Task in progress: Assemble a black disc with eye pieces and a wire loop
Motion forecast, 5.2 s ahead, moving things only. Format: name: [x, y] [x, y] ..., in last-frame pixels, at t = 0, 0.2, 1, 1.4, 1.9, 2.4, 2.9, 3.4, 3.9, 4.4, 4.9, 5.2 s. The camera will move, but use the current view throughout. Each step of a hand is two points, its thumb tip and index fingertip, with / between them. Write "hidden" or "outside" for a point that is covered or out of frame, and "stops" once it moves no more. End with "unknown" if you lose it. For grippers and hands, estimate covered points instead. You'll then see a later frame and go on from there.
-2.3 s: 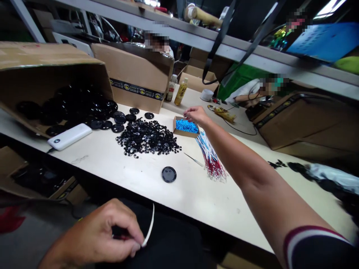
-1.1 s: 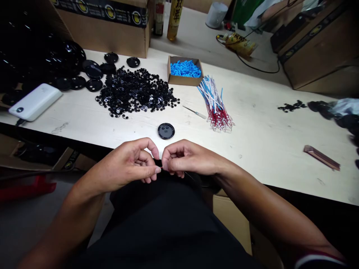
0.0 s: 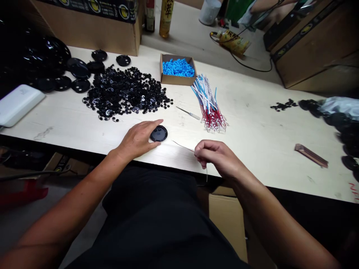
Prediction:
black plastic disc: [159, 134] [157, 130] [160, 131] [159, 132] [165, 135] [170, 133] [173, 127] [170, 126] [172, 133] [172, 139] [172, 142] [173, 144]
red wire with white strip: [194, 152] [194, 152] [190, 147] [191, 148] [194, 154] [190, 153] [186, 151] [194, 143] [194, 139] [181, 139] [179, 141] [179, 142]
left hand: [158, 142]/[163, 120] [160, 141]/[155, 114] [161, 140]/[155, 122] [165, 144]/[156, 123] [171, 149]/[167, 123] [173, 148]/[176, 137] [173, 140]/[172, 130] [171, 140]/[168, 131] [172, 144]/[170, 137] [171, 148]/[169, 143] [171, 151]/[169, 146] [171, 153]/[169, 147]
right hand: [195, 154]/[198, 156] [199, 156]/[198, 158] [198, 151]/[197, 156] [199, 151]/[198, 157] [188, 151]/[189, 154] [180, 144]/[182, 149] [183, 136]/[176, 140] [182, 139]/[181, 135] [185, 141]/[182, 144] [182, 141]/[184, 143] [182, 144]/[182, 146] [181, 146]/[181, 148]

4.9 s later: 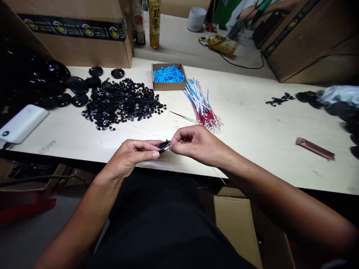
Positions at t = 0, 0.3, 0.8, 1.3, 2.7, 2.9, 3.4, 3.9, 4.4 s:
black plastic disc: [162, 146] [163, 148] [161, 151] [160, 154] [154, 154] [153, 152] [150, 150] [149, 147] [148, 146]
red wire with white strip: [169, 145] [169, 146] [168, 149] [166, 153] [159, 155] [156, 153] [153, 151] [153, 149] [157, 147]
left hand: [161, 155]/[160, 150] [161, 157]/[160, 151] [158, 160]/[157, 154] [156, 164]/[156, 158] [149, 162]/[154, 155] [152, 157]/[153, 154] [150, 153]/[150, 152] [154, 151]/[151, 151] [150, 149]/[148, 148]
right hand: [171, 148]/[172, 150] [171, 149]/[172, 152] [170, 152]/[170, 155] [165, 157]/[171, 156] [159, 160]/[163, 157] [157, 158]/[160, 156] [154, 156]/[156, 155] [154, 155]/[154, 153] [164, 152]/[165, 151]

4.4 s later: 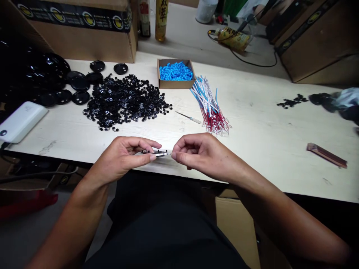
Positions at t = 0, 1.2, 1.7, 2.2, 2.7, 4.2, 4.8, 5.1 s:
black plastic disc: [155, 153] [155, 157] [156, 158] [158, 158] [166, 154] [174, 142] [171, 143] [171, 144]
red wire with white strip: [165, 155] [161, 158] [161, 159] [164, 159] [172, 154] [178, 143] [175, 144] [176, 146]
left hand: [158, 157]/[156, 155] [152, 160]/[149, 155] [153, 163]/[150, 157] [155, 164]/[151, 157] [163, 159]/[164, 149] [172, 147]/[166, 144] [170, 149]/[165, 147] [170, 151]/[165, 148]
right hand: [173, 160]/[173, 159] [167, 161]/[168, 162] [165, 164]/[168, 163] [169, 164]/[169, 156] [179, 160]/[177, 153] [183, 145]/[182, 148] [182, 146]/[180, 149] [181, 147]/[182, 151]

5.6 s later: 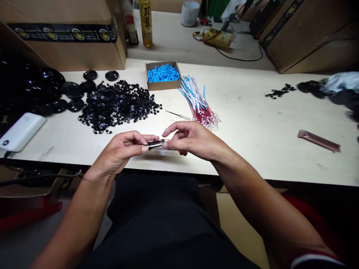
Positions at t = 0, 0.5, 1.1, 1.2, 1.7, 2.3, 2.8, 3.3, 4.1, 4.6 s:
red wire with white strip: [159, 144] [159, 144] [157, 147] [157, 147] [159, 144] [164, 137] [163, 136] [161, 135] [159, 137] [158, 138]
left hand: [151, 148]/[146, 147] [150, 148]/[145, 147] [148, 150]/[145, 148] [147, 150]/[145, 147] [163, 150]/[160, 141] [155, 142]/[150, 139] [155, 142]/[150, 139] [153, 140]/[148, 137] [153, 142]/[148, 140] [153, 143]/[147, 142]
right hand: [162, 148]/[164, 139] [167, 149]/[163, 141] [163, 151]/[158, 145] [164, 152]/[159, 146] [167, 149]/[161, 146] [169, 141]/[169, 137] [166, 139]/[168, 142] [167, 138]/[166, 140] [160, 137]/[164, 142] [160, 140]/[163, 143]

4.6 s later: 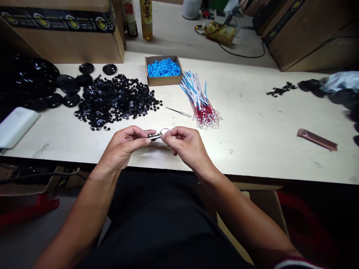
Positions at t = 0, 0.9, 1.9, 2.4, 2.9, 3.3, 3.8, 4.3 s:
black plastic disc: [154, 137] [152, 142] [162, 146] [174, 155] [182, 157] [185, 158] [167, 147] [163, 144]
red wire with white strip: [159, 135] [157, 141] [167, 143] [180, 152] [186, 152] [190, 154] [170, 148] [167, 144]
right hand: [161, 137]/[164, 140] [161, 142]/[163, 145] [165, 164]/[169, 146] [180, 170]/[181, 154] [188, 167]/[189, 156] [186, 164]/[185, 160] [175, 147]/[180, 150] [172, 144]/[175, 147]

